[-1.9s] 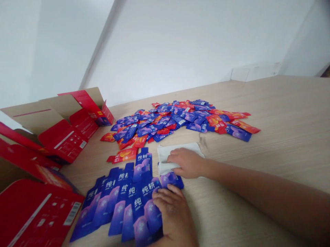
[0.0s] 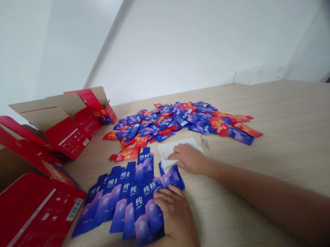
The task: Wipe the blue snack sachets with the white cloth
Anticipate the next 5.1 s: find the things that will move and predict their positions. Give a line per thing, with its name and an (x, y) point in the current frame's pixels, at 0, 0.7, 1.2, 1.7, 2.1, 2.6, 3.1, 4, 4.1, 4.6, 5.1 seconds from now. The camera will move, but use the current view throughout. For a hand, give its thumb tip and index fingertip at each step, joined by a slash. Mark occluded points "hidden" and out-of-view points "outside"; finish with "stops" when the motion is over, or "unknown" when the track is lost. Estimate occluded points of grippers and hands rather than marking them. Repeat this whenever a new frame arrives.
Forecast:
white cloth: (180, 154) (174, 161) (175, 158) (176, 156) (177, 156) (177, 156) (177, 156) (173, 163) (178, 157) (177, 158) (174, 161)
right hand: (176, 165)/(168, 161) (174, 174)/(166, 172) (173, 171)/(166, 166) (173, 169)/(165, 163) (174, 169)/(167, 164) (174, 171)/(166, 168) (174, 171)/(165, 166) (175, 176)/(165, 174) (175, 171)/(166, 168) (175, 173)/(166, 169) (175, 176)/(165, 173)

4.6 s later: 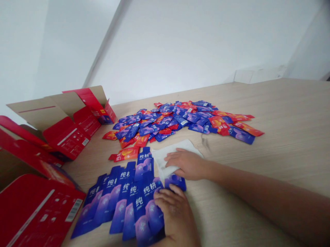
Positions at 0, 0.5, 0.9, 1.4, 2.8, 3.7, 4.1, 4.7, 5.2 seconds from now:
white cloth: (177, 158) (174, 162) (174, 163) (174, 165) (186, 153) (182, 156) (180, 161) (182, 156) (186, 154)
right hand: (175, 173)/(167, 170) (175, 176)/(165, 173) (176, 179)/(165, 174) (174, 181)/(164, 175) (174, 166)/(175, 161) (175, 170)/(171, 164) (175, 176)/(171, 170) (176, 171)/(172, 165) (175, 167)/(174, 161)

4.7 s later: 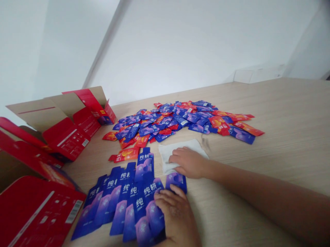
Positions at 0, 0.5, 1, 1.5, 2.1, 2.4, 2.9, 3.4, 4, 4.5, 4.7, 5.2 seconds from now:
white cloth: (182, 156) (186, 154) (185, 157) (184, 159) (188, 156) (185, 161) (188, 164) (186, 159) (187, 158) (186, 160) (181, 165) (184, 162)
right hand: (176, 171)/(172, 166) (175, 167)/(174, 161) (175, 171)/(173, 165) (175, 174)/(173, 167) (175, 167)/(174, 161) (175, 174)/(173, 167) (174, 174)/(173, 165) (174, 173)/(172, 164) (174, 171)/(173, 166) (175, 175)/(173, 169) (174, 181)/(172, 174) (174, 176)/(172, 170)

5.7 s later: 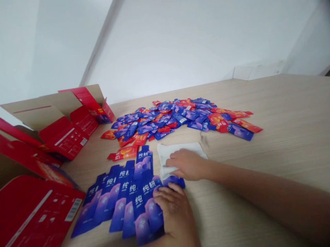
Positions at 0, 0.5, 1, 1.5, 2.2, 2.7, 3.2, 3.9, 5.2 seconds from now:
white cloth: (181, 160) (182, 158) (181, 159) (182, 159) (185, 154) (185, 155) (185, 155) (180, 164) (186, 155)
right hand: (172, 175)/(170, 169) (173, 173)/(171, 167) (173, 174)/(170, 168) (173, 174)/(171, 168) (174, 166)/(172, 160) (173, 167)/(172, 160) (174, 168)/(172, 162) (173, 182)/(171, 175) (175, 168)/(173, 162)

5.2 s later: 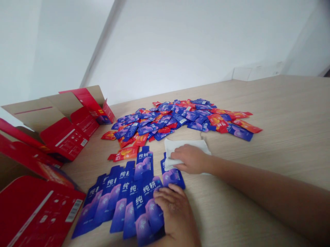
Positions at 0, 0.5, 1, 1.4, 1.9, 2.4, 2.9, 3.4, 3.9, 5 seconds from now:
white cloth: (187, 155) (187, 156) (186, 158) (184, 158) (185, 158) (185, 157) (185, 157) (185, 158) stops
right hand: (176, 169)/(174, 162) (175, 168)/(173, 162) (174, 169)/(173, 163) (173, 172)/(173, 166) (173, 170)/(172, 165) (173, 170)/(172, 164) (174, 169)/(173, 164) (174, 171)/(172, 165) (173, 176)/(171, 169) (173, 174)/(172, 168)

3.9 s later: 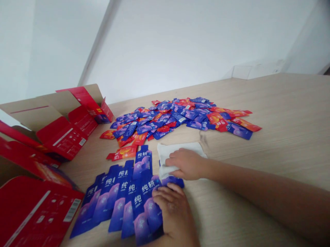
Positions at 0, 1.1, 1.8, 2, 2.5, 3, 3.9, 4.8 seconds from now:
right hand: (172, 175)/(170, 168) (172, 173)/(170, 167) (173, 169)/(172, 162) (171, 182)/(169, 174) (171, 179)/(170, 172) (173, 183)/(170, 175) (173, 175)/(171, 168) (172, 170)/(171, 163)

